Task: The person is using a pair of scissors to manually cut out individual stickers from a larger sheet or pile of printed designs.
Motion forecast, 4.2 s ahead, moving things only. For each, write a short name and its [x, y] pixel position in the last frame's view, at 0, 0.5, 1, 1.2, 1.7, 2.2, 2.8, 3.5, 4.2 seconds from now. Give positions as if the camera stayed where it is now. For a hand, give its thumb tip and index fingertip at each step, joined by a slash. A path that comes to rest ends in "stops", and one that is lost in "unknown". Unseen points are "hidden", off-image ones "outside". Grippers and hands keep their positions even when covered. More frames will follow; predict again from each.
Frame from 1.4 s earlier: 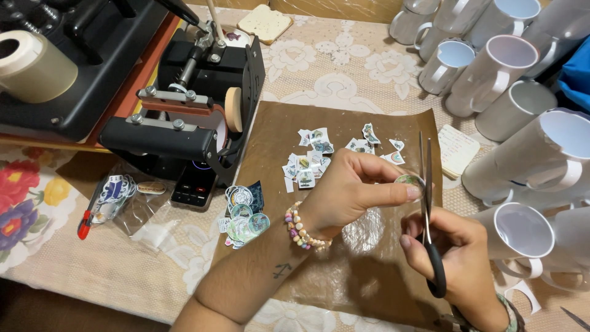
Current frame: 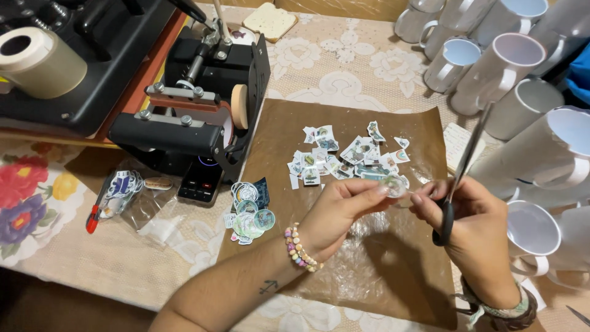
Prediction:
black-handled scissors: [453, 189] [418, 246] [459, 230] [364, 201] [364, 188] [362, 192] [385, 194] [398, 207] [296, 192]
round green sticker: [394, 186] [289, 200] [282, 197] [310, 198] [332, 199] [334, 208] [264, 212] hidden hidden
left hand: [385, 192]/[397, 189] [284, 212]/[292, 211] [278, 202]/[286, 202] [305, 207]/[312, 206] [332, 213]/[340, 203] [339, 214]/[329, 200] [274, 218]/[262, 206] [322, 209]/[327, 198] [322, 96]/[327, 89]
right hand: [413, 202]/[432, 204] [416, 268]/[433, 272] [435, 251]/[446, 247] [341, 223]/[354, 219] [339, 205]/[353, 204] [343, 213]/[357, 212] [363, 211]/[374, 211] [370, 218]/[379, 213] [281, 203]/[284, 185]

